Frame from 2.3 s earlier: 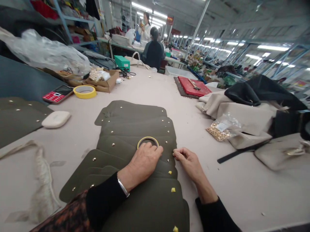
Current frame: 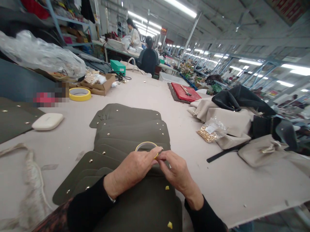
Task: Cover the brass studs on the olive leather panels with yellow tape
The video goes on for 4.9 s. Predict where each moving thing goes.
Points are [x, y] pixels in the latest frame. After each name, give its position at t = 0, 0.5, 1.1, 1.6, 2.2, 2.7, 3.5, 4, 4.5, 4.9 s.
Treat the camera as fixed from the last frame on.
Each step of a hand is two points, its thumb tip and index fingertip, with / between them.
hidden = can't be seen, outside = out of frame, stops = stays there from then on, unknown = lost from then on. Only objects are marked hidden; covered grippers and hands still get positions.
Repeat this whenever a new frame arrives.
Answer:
thin roll of yellow tape: [146, 151] [146, 153] [146, 152] [147, 152] [145, 151] [136, 140] [147, 149] [146, 147] stops
left hand: [155, 162]/[161, 151] [155, 161]/[154, 164] [155, 164]/[156, 166] [156, 165]/[156, 166] [152, 160]/[153, 163] [146, 146]/[146, 147] [153, 160]/[160, 149] [156, 161]/[156, 166] [156, 160]/[156, 161] [155, 159]/[155, 160]
right hand: [162, 161]/[157, 162] [162, 162]/[160, 164] [166, 149]/[165, 153] [163, 150]/[162, 153] [163, 150]/[160, 153] [165, 158]/[161, 163] [161, 159]/[155, 162] [163, 157]/[161, 159] [168, 149]/[168, 153] [167, 150]/[166, 147]

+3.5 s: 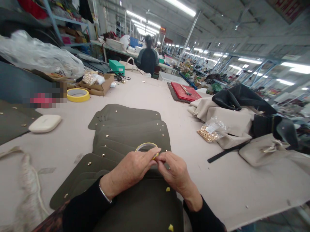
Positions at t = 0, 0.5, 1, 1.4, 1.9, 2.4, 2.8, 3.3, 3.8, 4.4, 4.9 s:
thin roll of yellow tape: [147, 151] [146, 149] [148, 148] [147, 147] [146, 147] [146, 148] [148, 152] [147, 152] [155, 155] [146, 150] [145, 151]
left hand: [153, 162]/[160, 151] [156, 163]/[156, 169] [156, 161]/[156, 162] [155, 160]/[155, 161] [154, 156]/[155, 158] [153, 156]/[158, 152] [155, 160]/[160, 144] [155, 159]/[155, 161] [160, 167]/[161, 170] [154, 162]/[154, 163] [154, 162]/[154, 163]
right hand: [161, 161]/[155, 164] [163, 158]/[161, 160] [169, 150]/[168, 154] [167, 150]/[166, 148] [168, 153]/[165, 153] [171, 162]/[168, 165] [161, 160]/[157, 160] [164, 160]/[160, 162] [165, 151]/[165, 154] [167, 147]/[166, 150] [172, 145]/[172, 140]

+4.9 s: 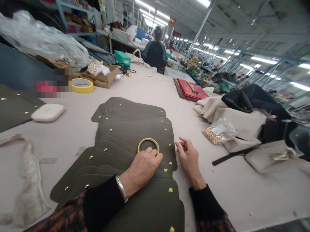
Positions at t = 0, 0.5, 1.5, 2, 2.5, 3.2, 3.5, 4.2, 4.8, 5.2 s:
left hand: [157, 160]/[157, 161] [155, 158]/[156, 160] [156, 156]/[158, 156] [161, 157]/[166, 141] [159, 159]/[165, 155] [160, 157]/[161, 158] [159, 156]/[159, 157] stops
right hand: [177, 144]/[177, 138] [170, 144]/[168, 145] [172, 147]/[170, 148] [170, 158]/[165, 152] [167, 161]/[163, 164] [175, 150]/[173, 154] [173, 152]/[172, 157] [172, 151]/[170, 154] [169, 153]/[166, 152] [172, 156]/[169, 156]

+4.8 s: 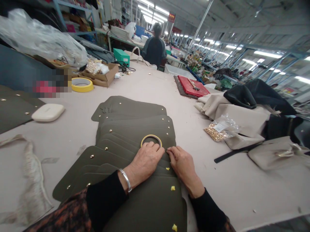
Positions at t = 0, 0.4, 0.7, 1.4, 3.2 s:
left hand: [160, 154]/[160, 156] [160, 154]/[160, 156] [161, 153]/[160, 155] [159, 153]/[165, 139] unknown
right hand: [170, 151]/[167, 150] [174, 154]/[170, 154] [169, 150]/[167, 152] [169, 154]/[164, 149] [182, 142]/[181, 145]

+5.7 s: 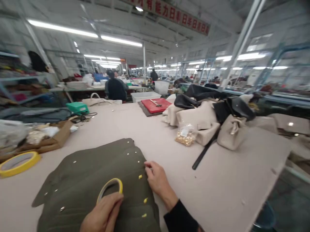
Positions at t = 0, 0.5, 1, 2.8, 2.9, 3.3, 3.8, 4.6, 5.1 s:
thin roll of yellow tape: hidden hidden [116, 198] hidden [119, 195] [107, 201] [105, 202] [113, 183] [115, 186]

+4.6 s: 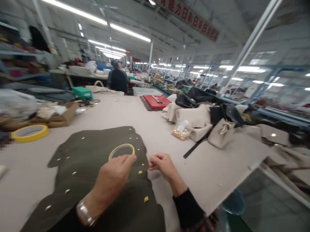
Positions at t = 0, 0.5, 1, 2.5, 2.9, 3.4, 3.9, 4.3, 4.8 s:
thin roll of yellow tape: [122, 154] [118, 162] [119, 163] [117, 163] [119, 164] [119, 163] [116, 163] stops
left hand: [128, 167]/[132, 165] [125, 171]/[127, 173] [127, 170]/[128, 172] [125, 167]/[130, 155] [128, 170]/[132, 157] [126, 167]/[128, 170] [125, 171]/[127, 173] stops
right hand: [145, 158]/[146, 162] [142, 162]/[143, 167] [142, 167]/[140, 171] [139, 165]/[136, 167] [134, 168]/[128, 169] [135, 168]/[132, 170] [139, 155]/[140, 159] [138, 157]/[136, 160] [141, 154]/[141, 151]

